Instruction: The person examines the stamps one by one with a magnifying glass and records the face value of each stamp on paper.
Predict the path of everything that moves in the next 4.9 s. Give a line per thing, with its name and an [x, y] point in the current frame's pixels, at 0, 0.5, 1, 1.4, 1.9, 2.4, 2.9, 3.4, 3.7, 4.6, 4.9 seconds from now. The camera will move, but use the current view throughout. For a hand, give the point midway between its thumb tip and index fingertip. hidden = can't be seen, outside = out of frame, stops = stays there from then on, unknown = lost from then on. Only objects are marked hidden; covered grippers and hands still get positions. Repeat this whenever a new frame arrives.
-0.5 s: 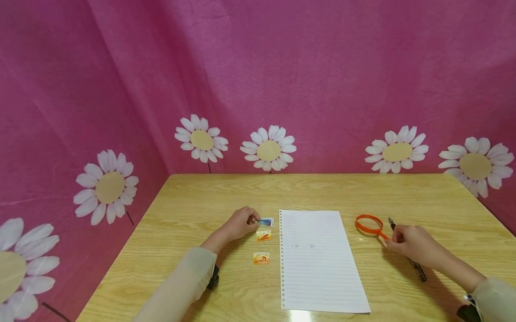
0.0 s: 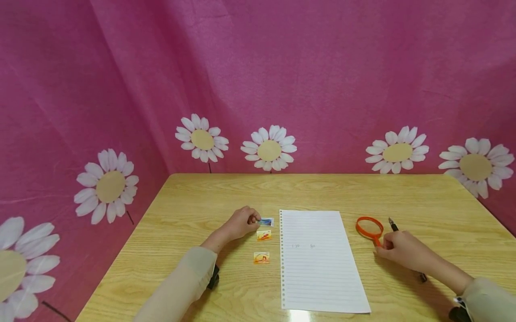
left hand: [263, 221] [262, 220] [262, 219] [268, 225] [276, 243] [285, 263] [291, 281] stops
right hand: [379, 248] [376, 252] [380, 244] [385, 235] [387, 228] [390, 225] [389, 226] [391, 225] [391, 222] [401, 228] [399, 230]

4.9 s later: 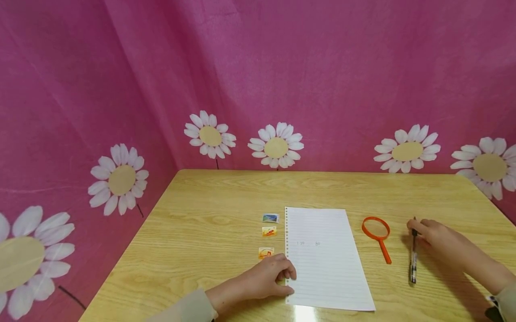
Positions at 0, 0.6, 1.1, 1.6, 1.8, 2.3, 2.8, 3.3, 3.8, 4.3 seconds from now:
black pen: [414, 252] [414, 213] [426, 215] [419, 230] [414, 234] [402, 237] [384, 234] [374, 234] [369, 234] [365, 232]
right hand: [407, 230] [397, 220] [394, 222] [383, 233] [379, 235] [369, 236] [356, 235] [346, 235] [344, 236] [341, 237]

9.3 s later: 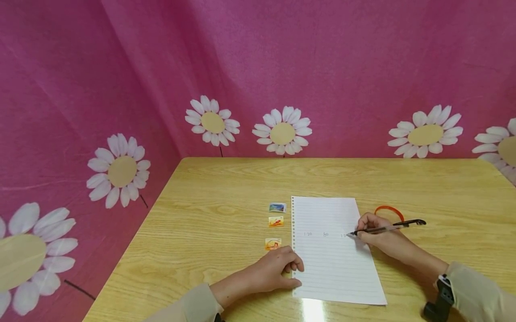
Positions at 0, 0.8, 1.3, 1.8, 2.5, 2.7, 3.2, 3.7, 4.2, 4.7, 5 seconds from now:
black pen: [387, 228] [387, 226] [388, 227] [392, 224] [414, 226] [426, 226] [448, 226] [476, 226] [481, 225] [481, 224] [473, 229]
right hand: [357, 229] [356, 229] [357, 228] [358, 225] [376, 223] [386, 222] [405, 221] [427, 219] [433, 210] [430, 214] [433, 210]

